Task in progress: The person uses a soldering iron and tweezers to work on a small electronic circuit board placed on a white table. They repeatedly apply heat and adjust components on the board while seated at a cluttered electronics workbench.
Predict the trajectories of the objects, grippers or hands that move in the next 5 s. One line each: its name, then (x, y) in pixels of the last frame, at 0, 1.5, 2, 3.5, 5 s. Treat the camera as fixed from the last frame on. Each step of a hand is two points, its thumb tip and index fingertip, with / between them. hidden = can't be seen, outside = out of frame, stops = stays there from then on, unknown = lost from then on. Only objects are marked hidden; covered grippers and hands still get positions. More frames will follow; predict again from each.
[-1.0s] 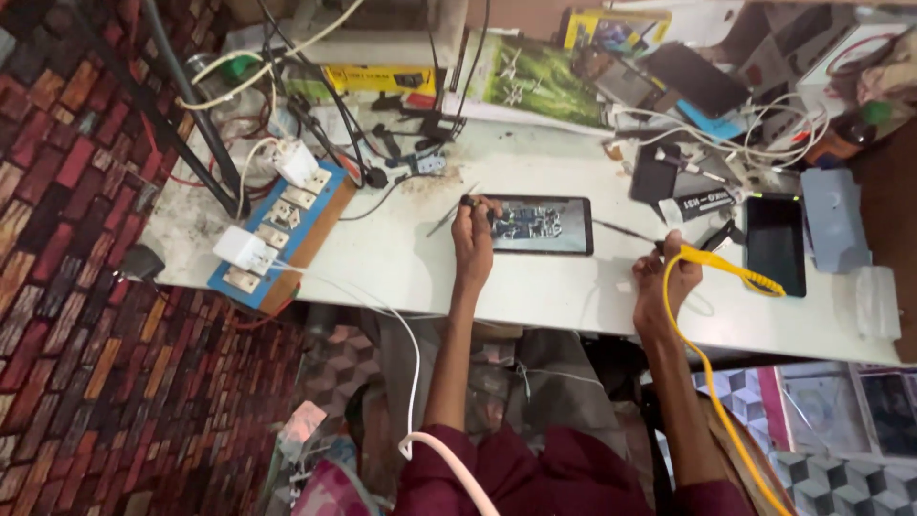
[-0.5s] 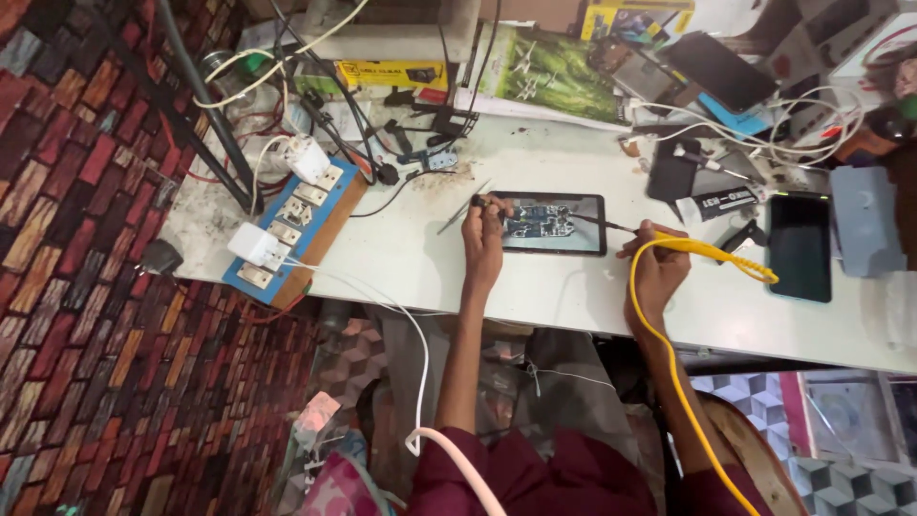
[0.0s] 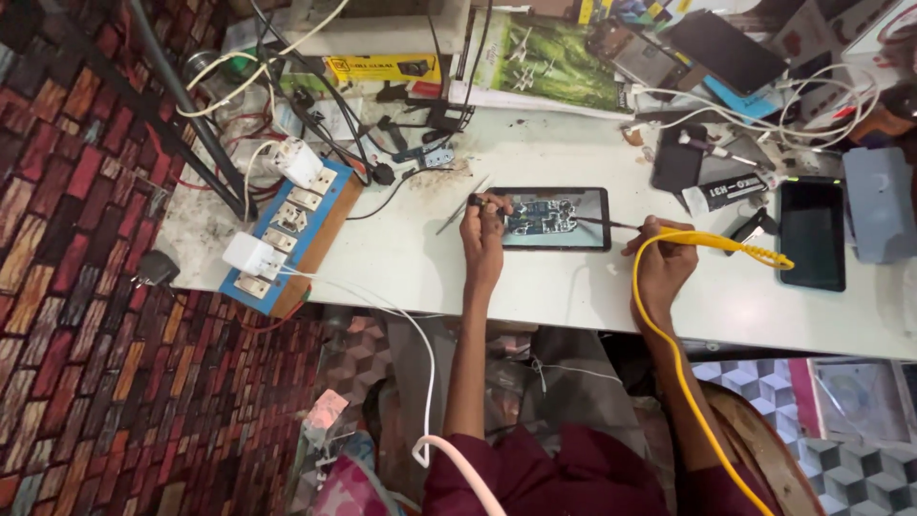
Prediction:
right hand: (650, 218)/(649, 224) (651, 215)/(652, 219) (644, 216)/(648, 222) (667, 207)/(661, 214) (651, 202)/(649, 212)

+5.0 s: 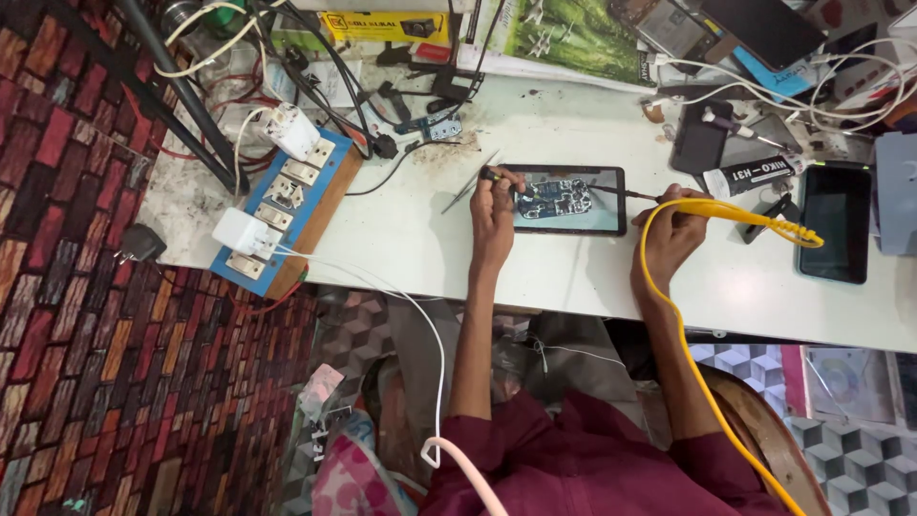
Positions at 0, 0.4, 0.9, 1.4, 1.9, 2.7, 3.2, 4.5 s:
yellow soldering iron: (693, 206) (673, 170) (661, 138) (677, 144) (690, 172) (706, 216) (698, 220) (691, 217)
right hand: (675, 186)/(670, 196) (636, 168)/(645, 173) (629, 135)/(643, 120) (641, 144)/(655, 160) (657, 159)/(662, 173) (699, 200)/(684, 204) (674, 203)/(671, 207) (664, 202)/(664, 210)

